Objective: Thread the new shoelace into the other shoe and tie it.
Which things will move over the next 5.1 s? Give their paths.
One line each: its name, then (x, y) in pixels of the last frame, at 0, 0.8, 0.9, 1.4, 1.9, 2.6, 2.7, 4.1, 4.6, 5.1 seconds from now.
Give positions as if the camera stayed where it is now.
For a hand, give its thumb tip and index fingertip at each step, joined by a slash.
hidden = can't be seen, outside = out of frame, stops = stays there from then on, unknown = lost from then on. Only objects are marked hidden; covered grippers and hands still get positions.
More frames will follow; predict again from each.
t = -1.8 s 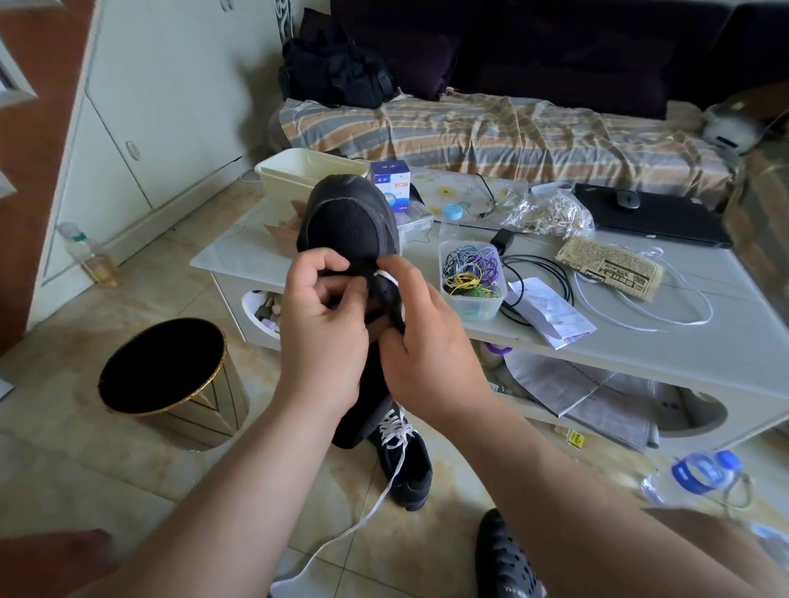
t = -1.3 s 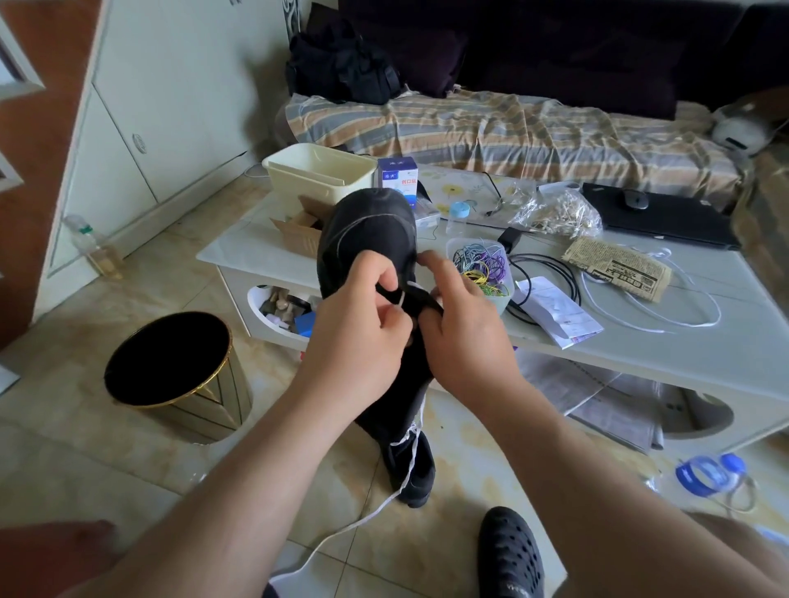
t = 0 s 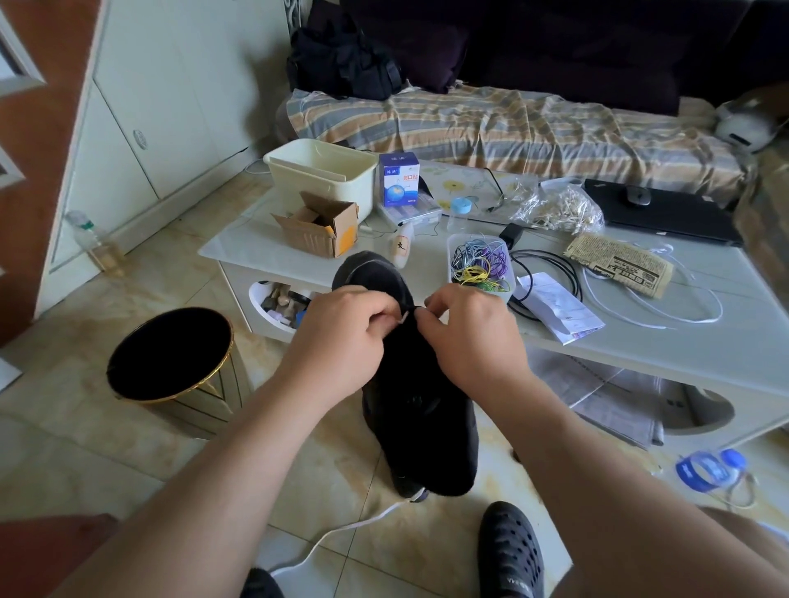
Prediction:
black sneaker: (409, 364) (434, 354) (428, 360) (428, 424) (435, 410) (374, 336) (369, 335) (437, 348) (435, 350) (425, 320)
white shoelace: (404, 316) (406, 314) (418, 307) (411, 356) (405, 367) (419, 328) (414, 338) (441, 306) (444, 287) (434, 317)
left hand: (386, 315)/(398, 321) (392, 278)/(406, 281) (411, 284)/(424, 281) (405, 314)/(412, 312) (398, 305)/(393, 298) (342, 314)/(354, 289) (336, 310)/(350, 286) (429, 319)/(432, 309) (426, 316)/(422, 316) (430, 343)/(434, 281)
right hand: (421, 305)/(433, 314) (477, 308)/(471, 273) (464, 312)/(449, 269) (426, 324)/(413, 327) (436, 309)/(436, 322) (538, 258)/(517, 270) (537, 250)/(521, 262) (449, 304)/(444, 307) (435, 295)/(449, 269) (413, 316)/(442, 309)

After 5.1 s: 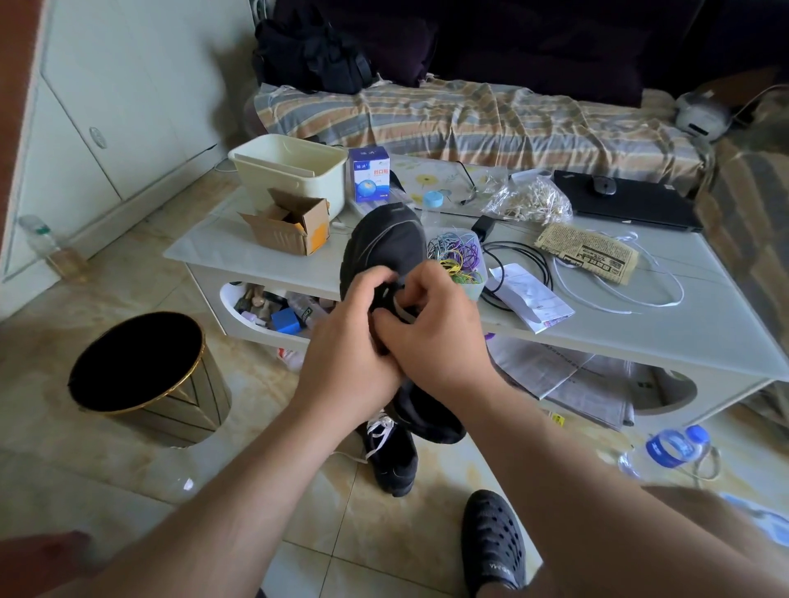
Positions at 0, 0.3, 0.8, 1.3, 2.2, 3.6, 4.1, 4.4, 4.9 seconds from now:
black sneaker: (392, 314) (391, 329) (395, 337) (411, 335) (384, 356) (430, 399) (400, 417) (378, 421) (363, 467)
white shoelace: (401, 311) (382, 318) (378, 300) (380, 301) (385, 303) (332, 277) (357, 393) (358, 365) (355, 415)
left hand: (399, 337)/(400, 275) (380, 333)/(377, 303) (382, 323)/(364, 290) (396, 338)/(400, 290) (366, 287)/(378, 292) (248, 218)/(252, 240) (370, 353)/(352, 333) (362, 361)/(354, 365) (361, 427)/(342, 415)
right hand: (379, 311)/(408, 302) (369, 316)/(385, 316) (374, 307)/(380, 319) (403, 308)/(408, 327) (393, 320)/(408, 344) (434, 359)/(444, 372) (388, 366)/(402, 377) (371, 378)/(375, 388) (354, 454)/(329, 440)

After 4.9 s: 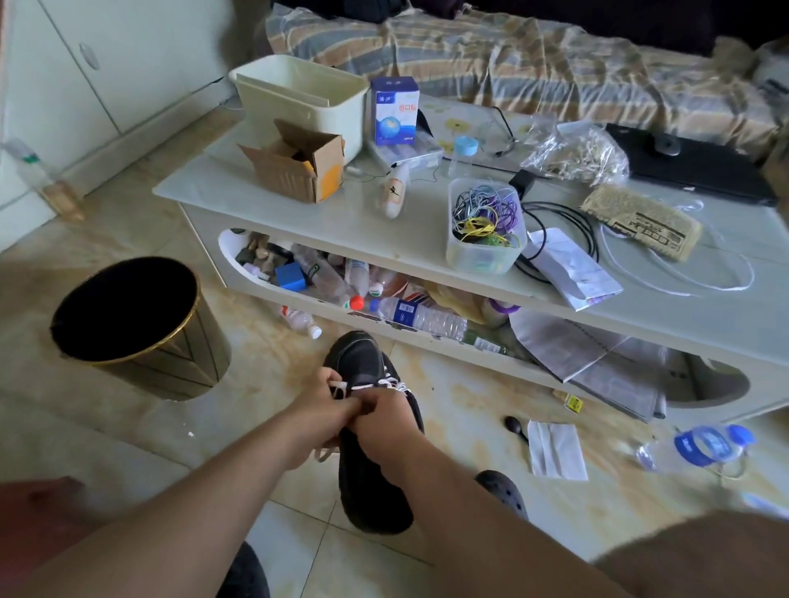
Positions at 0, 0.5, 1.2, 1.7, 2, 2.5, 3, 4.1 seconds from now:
black sneaker: (367, 444) (340, 436) (338, 496) (332, 507) (332, 507) (332, 507) (332, 507) (341, 480)
white shoelace: (361, 388) (350, 398) (354, 436) (337, 470) (322, 528) (317, 578) (330, 490) (324, 438)
left hand: (367, 402)/(348, 387) (315, 407)/(320, 396) (314, 470)/(314, 454) (290, 344)/(308, 333) (298, 280)/(294, 294) (291, 222)/(293, 218) (315, 307)/(321, 313) (310, 433)/(294, 438)
right hand: (358, 431)/(331, 414) (374, 403)/(371, 374) (360, 385)/(364, 397) (348, 288)/(346, 298) (342, 363)/(322, 280) (353, 215)/(344, 282) (367, 287)/(359, 327) (367, 450)/(364, 439)

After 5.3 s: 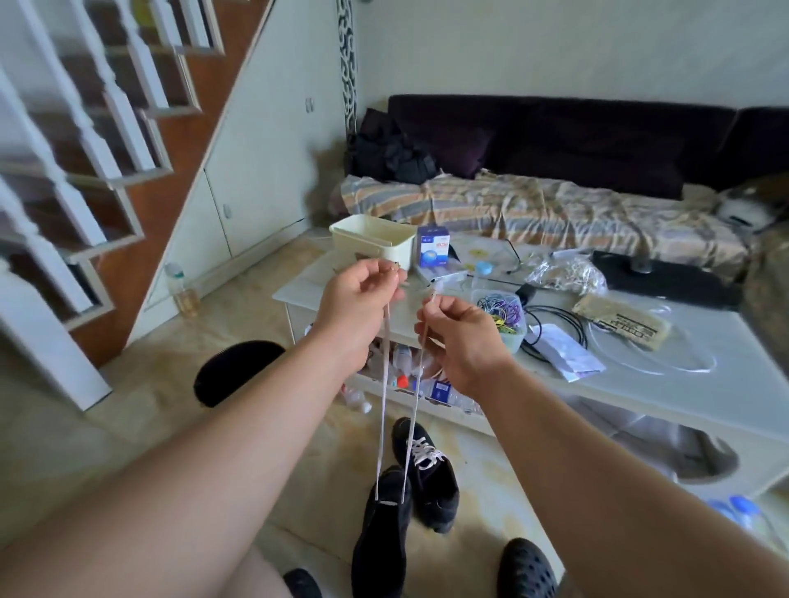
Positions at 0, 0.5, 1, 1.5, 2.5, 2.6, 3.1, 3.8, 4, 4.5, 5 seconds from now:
black sneaker: (382, 536) (382, 536) (382, 536) (383, 529) (379, 447) (383, 432) (437, 369) (428, 336) (435, 327) (451, 330) (453, 328)
white shoelace: (397, 493) (390, 490) (389, 486) (387, 502) (402, 426) (393, 393) (443, 324) (430, 289) (435, 283) (434, 286) (435, 290)
left hand: (393, 278)/(397, 275) (382, 342)/(386, 334) (373, 489)/(374, 490) (374, 499)/(367, 505) (366, 429)/(367, 426) (376, 400)/(375, 404) (422, 336)/(430, 334) (405, 301)/(412, 306) (413, 296)/(419, 299) (437, 311)/(437, 306) (439, 316)/(437, 287)
right hand: (423, 310)/(422, 311) (426, 348)/(429, 352) (411, 474)/(402, 471) (421, 506)/(414, 507) (413, 409)/(419, 424) (407, 384)/(406, 399) (443, 341)/(441, 342) (432, 300)/(435, 297) (432, 295)/(430, 293) (444, 298)/(440, 296) (444, 303)/(450, 293)

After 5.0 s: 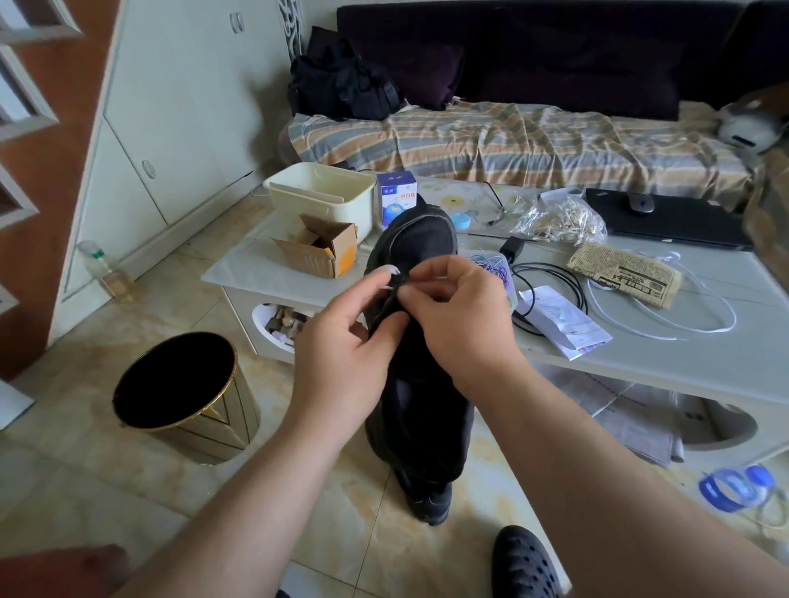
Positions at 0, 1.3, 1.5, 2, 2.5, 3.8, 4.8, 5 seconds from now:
black sneaker: (417, 345) (410, 337) (412, 346) (442, 397) (430, 394) (426, 438) stops
white shoelace: (391, 274) (388, 293) (399, 304) (393, 320) (402, 346) (397, 400) (371, 398) (370, 396)
left hand: (398, 314)/(392, 271) (370, 311)/(370, 331) (384, 323)/(376, 349) (342, 194)/(354, 239) (392, 355)/(370, 352) (392, 360)/(422, 349) (281, 375)/(318, 379) (340, 373)/(353, 349)
right hand: (405, 292)/(412, 278) (451, 302)/(449, 299) (449, 317)/(448, 317) (452, 339)/(454, 338) (441, 333)/(435, 323) (406, 367)/(399, 311) (413, 364)/(411, 359) (410, 357)/(409, 357)

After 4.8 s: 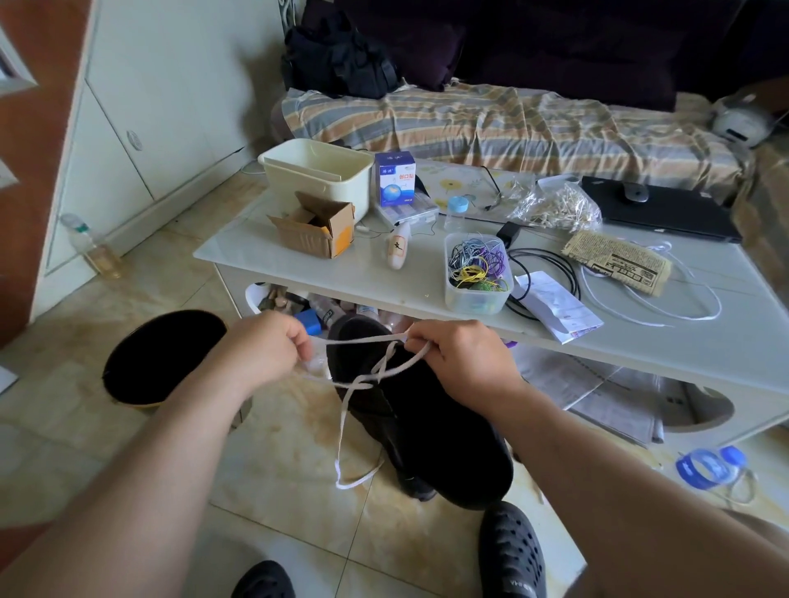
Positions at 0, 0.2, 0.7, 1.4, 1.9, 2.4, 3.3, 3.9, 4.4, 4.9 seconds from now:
black sneaker: (422, 413) (421, 412) (425, 434) (417, 377) (394, 343) (394, 333) (396, 351) (400, 359) (410, 332) (381, 338)
white shoelace: (370, 376) (369, 373) (410, 385) (392, 311) (395, 298) (405, 276) (380, 309) (397, 317) (413, 283) (396, 292)
left hand: (279, 352)/(318, 356) (339, 351)/(353, 327) (411, 350)/(432, 364) (385, 280)/(398, 299) (411, 292)/(400, 291) (400, 282)/(395, 287) (400, 297)/(403, 294) (407, 324)/(414, 267) (377, 309)/(372, 314) (348, 295)/(341, 302)
right hand: (412, 343)/(409, 338) (410, 335)/(408, 336) (429, 359)/(415, 364) (426, 331)/(414, 336) (429, 304)/(404, 310) (429, 307)/(403, 302) (420, 305)/(408, 292) (411, 298)/(401, 305) (446, 284)/(446, 296) (432, 304)/(434, 313)

